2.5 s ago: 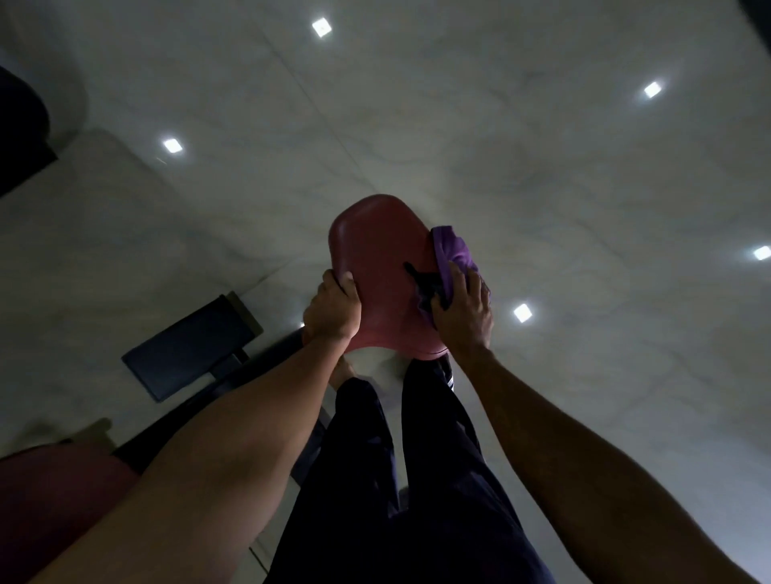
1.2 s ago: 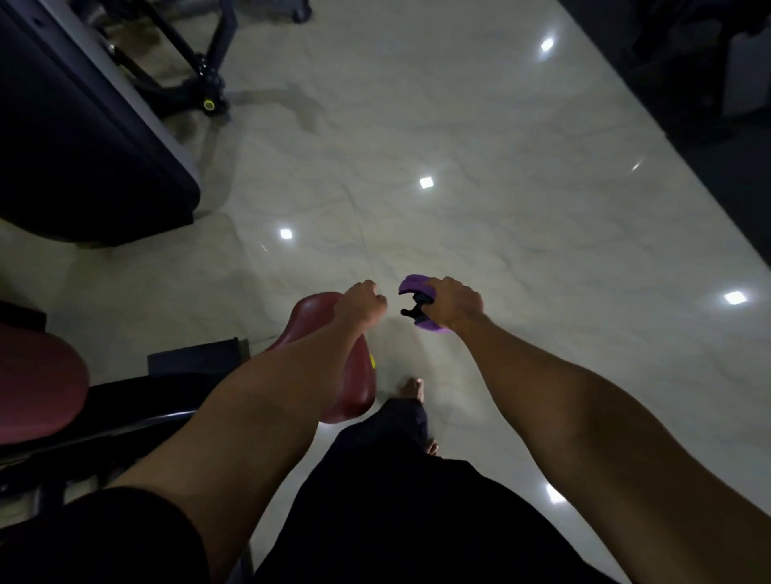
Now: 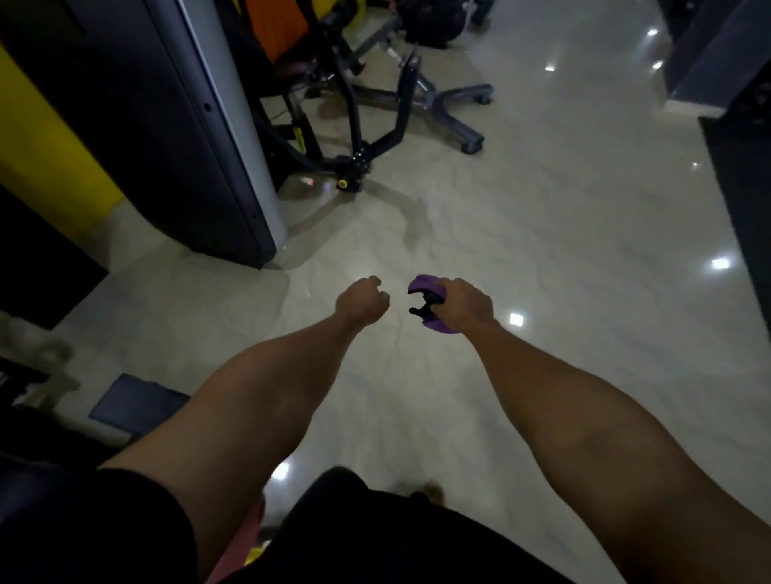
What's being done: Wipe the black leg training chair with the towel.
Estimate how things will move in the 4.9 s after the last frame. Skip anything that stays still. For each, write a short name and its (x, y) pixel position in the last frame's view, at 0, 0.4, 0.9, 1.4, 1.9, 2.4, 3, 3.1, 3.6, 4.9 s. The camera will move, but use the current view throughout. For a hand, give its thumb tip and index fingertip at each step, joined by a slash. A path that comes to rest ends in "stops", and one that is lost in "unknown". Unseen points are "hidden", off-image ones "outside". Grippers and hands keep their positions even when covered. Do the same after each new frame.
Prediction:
purple towel: (429, 301) (395, 237) (377, 144) (348, 73) outside outside outside outside outside outside
left hand: (379, 292)/(373, 281) (353, 240)/(347, 233) (342, 149)/(335, 148) (312, 72)/(306, 75) outside outside outside outside outside outside
right hand: (431, 303)/(435, 289) (395, 233)/(399, 225) (379, 140)/(382, 135) (347, 65)/(347, 60) outside outside outside outside outside outside

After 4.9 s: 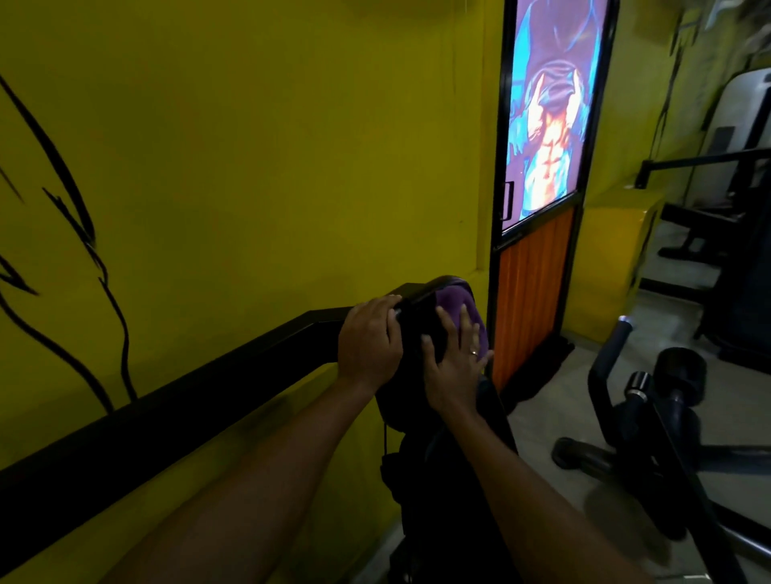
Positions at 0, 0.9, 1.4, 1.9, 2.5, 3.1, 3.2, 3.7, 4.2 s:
purple towel: (458, 318) (458, 280) (454, 331) (468, 316) (438, 341) (428, 360) (439, 374) (432, 372) (453, 354)
left hand: (390, 307)/(396, 300) (391, 308)/(405, 295) (393, 308)/(406, 297) (392, 308)/(406, 296) (400, 315)/(413, 297) stops
right hand: (425, 338)/(440, 310) (443, 287)/(459, 272) (417, 341)/(432, 315) (434, 325)/(447, 301) (400, 362)/(425, 329) (382, 397)/(417, 355) (386, 412)/(431, 369) (380, 400)/(423, 365) (416, 359)/(442, 343)

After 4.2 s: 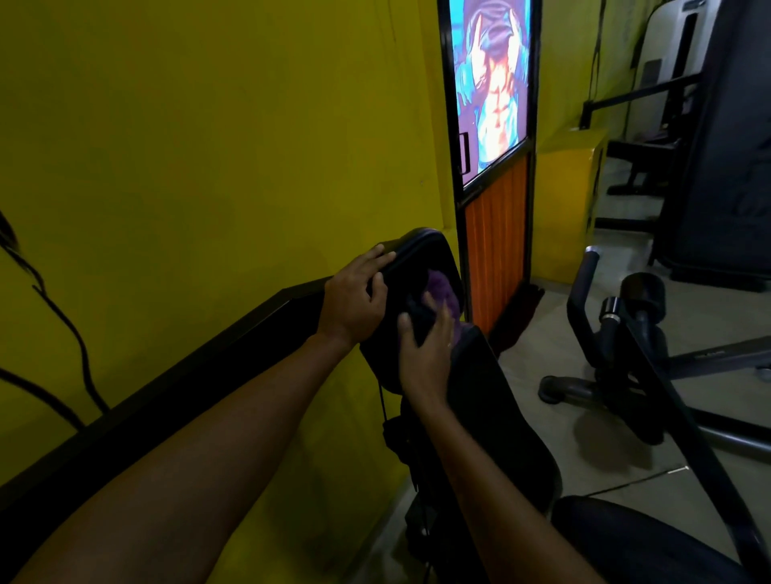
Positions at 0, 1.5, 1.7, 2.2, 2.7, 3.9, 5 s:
purple towel: (438, 302) (466, 357) (469, 355) (488, 347) (489, 379) (478, 404) (502, 413)
left hand: (379, 271)/(390, 251) (429, 347)/(436, 311) (430, 346)/(435, 311) (426, 344)/(426, 312) (427, 346)/(428, 312) (426, 345)/(428, 312) (467, 379)/(471, 343)
right hand: (402, 313)/(426, 294) (430, 376)/(451, 358) (436, 360)/(460, 344) (492, 344)/(495, 350) (463, 381)/(482, 371) (414, 443)/(460, 391) (475, 423)/(498, 405)

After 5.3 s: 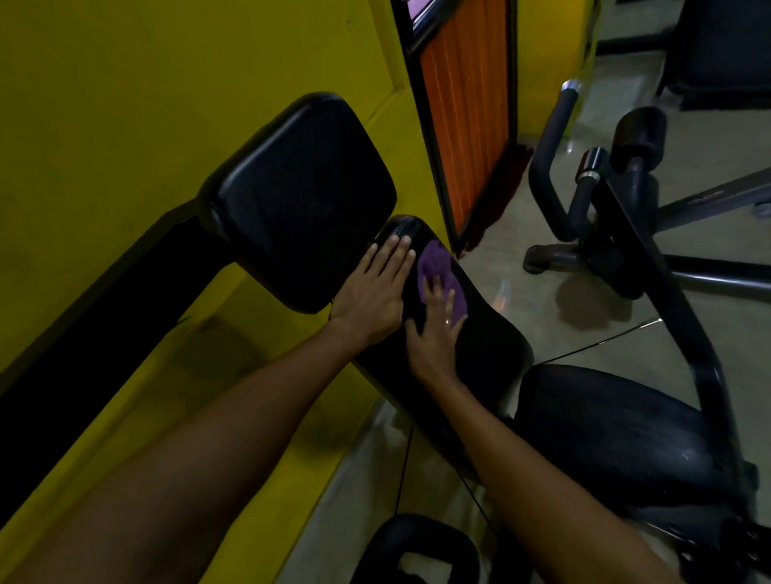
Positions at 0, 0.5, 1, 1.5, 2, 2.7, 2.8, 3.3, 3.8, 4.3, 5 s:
purple towel: (440, 279) (455, 266) (457, 252) (468, 282) (477, 315) (440, 344) (443, 350) (444, 370) (440, 373) (436, 357) (484, 353)
left hand: (404, 285)/(407, 242) (406, 283)/(408, 240) (406, 283)/(407, 241) (406, 283)/(408, 241) (408, 285)/(407, 242) (419, 346)/(425, 310) (417, 341)/(424, 307) (419, 340)/(425, 305) (419, 340)/(427, 304) (421, 341)/(426, 304) (424, 337)/(433, 303)
right hand: (406, 323)/(428, 283) (423, 289)/(446, 260) (429, 256)/(444, 234) (440, 270)/(459, 260) (449, 303)/(468, 292) (403, 364)/(418, 334) (417, 376)/(434, 350) (413, 401)/(428, 370) (398, 412)/(435, 366) (387, 403)/(427, 352) (456, 346)/(479, 333)

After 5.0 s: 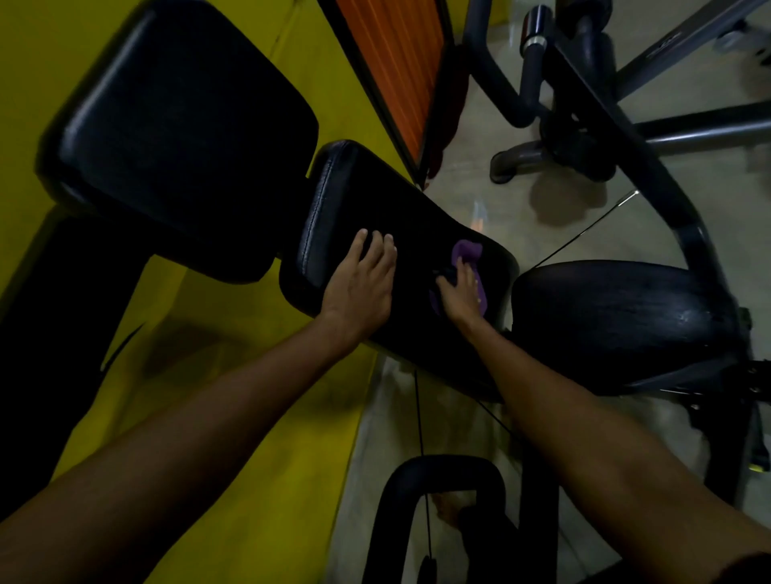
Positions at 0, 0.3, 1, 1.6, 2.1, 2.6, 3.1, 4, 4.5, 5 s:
purple towel: (465, 275) (444, 274) (480, 255) (466, 231) (483, 241) (497, 273) (481, 302) (486, 298) (494, 339) (493, 381)
left hand: (393, 274)/(395, 234) (417, 238)/(417, 201) (437, 234)/(437, 191) (445, 233)/(444, 191) (448, 236)/(445, 194) (449, 236)/(445, 196) (448, 256)/(453, 223) (453, 276)/(457, 243) (455, 280)/(460, 245) (457, 281)/(461, 246)
right hand: (434, 276)/(455, 256) (414, 303)/(431, 268) (454, 260)/(477, 245) (473, 212)/(472, 232) (486, 220)/(486, 238) (473, 274)/(495, 269) (449, 314)/(468, 294) (454, 303)/(468, 286) (471, 320)/(481, 319) (494, 358)/(498, 360)

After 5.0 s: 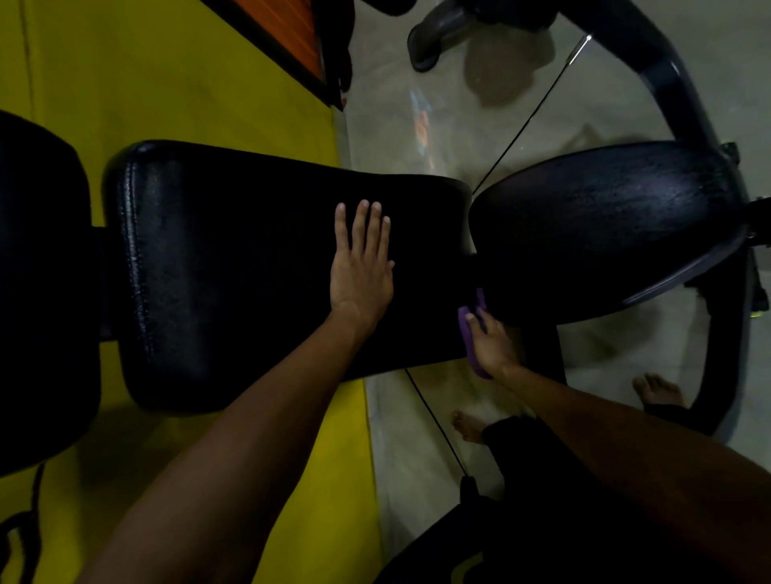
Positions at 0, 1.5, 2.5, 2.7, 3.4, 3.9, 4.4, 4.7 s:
purple towel: (475, 336) (445, 209) (436, 177) (448, 183) (515, 243) (526, 273) (539, 278) (578, 265)
left hand: (395, 257)/(385, 211) (418, 219)/(407, 175) (421, 202)/(416, 162) (421, 203)/(409, 166) (482, 281)/(467, 260) (483, 285)/(483, 287) (489, 280)/(483, 276) (495, 282)/(482, 273)
right hand: (468, 314)/(474, 308) (420, 233)/(439, 213) (439, 175)/(435, 169) (455, 178)/(449, 171) (501, 281)/(494, 251) (516, 329)/(499, 290) (533, 325)/(519, 285) (568, 312)/(556, 262)

